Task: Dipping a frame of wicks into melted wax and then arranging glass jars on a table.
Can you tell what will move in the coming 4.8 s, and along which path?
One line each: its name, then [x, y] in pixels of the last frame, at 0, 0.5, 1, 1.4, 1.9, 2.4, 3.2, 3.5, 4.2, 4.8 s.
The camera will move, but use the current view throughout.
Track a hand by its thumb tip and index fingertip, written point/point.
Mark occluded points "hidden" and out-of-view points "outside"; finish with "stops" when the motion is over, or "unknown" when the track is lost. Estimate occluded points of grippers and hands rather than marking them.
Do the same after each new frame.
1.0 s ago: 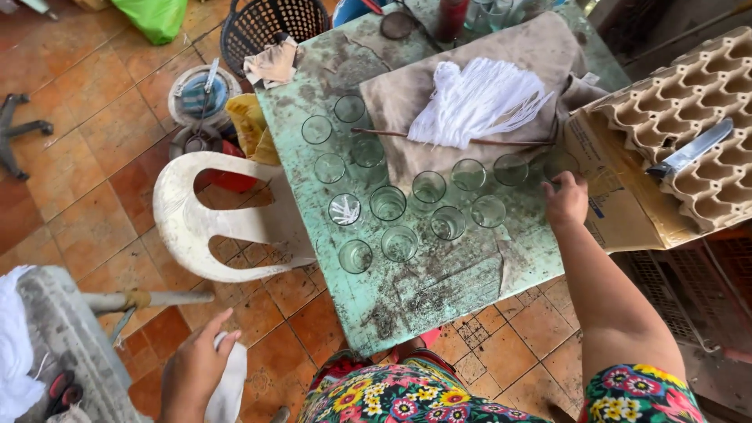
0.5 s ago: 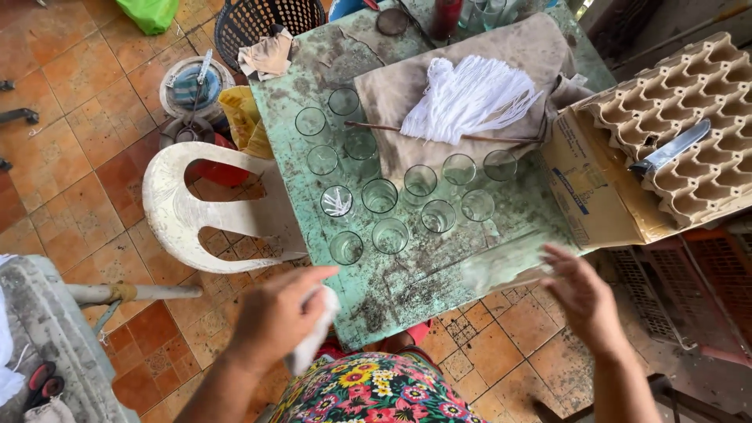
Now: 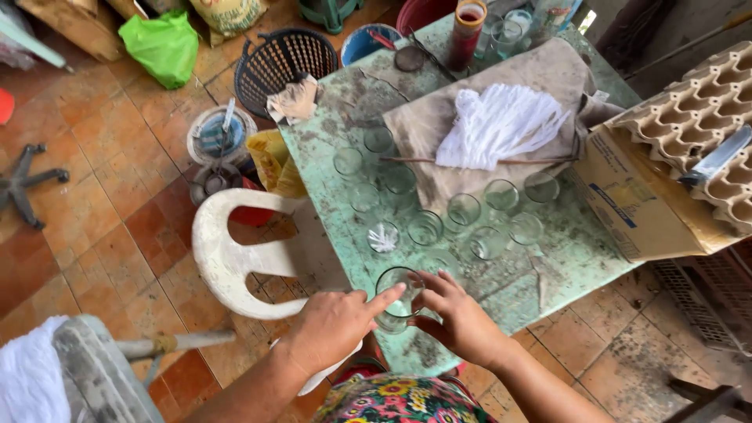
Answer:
clear glass jar: [397, 296] [280, 172] [358, 113] [367, 110] stops
clear glass jar: [541, 189] [541, 189] [541, 189] [541, 189] [541, 189] [540, 188] [398, 288] [311, 283] [309, 132] [330, 127]
small white cloth: [323, 371] [238, 220] [332, 149] [341, 146] [256, 186] [242, 313] [295, 347] [251, 339] [289, 175] [301, 168]
left hand: [374, 325]/[402, 285] [271, 187]/[275, 186] [350, 125]/[351, 125] [357, 121]/[360, 124] [272, 156]/[268, 127] [233, 301]/[222, 260] [347, 323]/[377, 277] [293, 314]/[289, 301] [304, 146]/[302, 146] [322, 143]/[329, 131]
right hand: [409, 320]/[417, 310] [303, 259]/[310, 208] [391, 340]/[402, 320] [411, 361]/[426, 353] [561, 240]/[560, 219] [537, 204]/[537, 200] [409, 317]/[413, 310] [321, 301]/[327, 296] [383, 335]/[393, 312] [386, 353]/[401, 336]

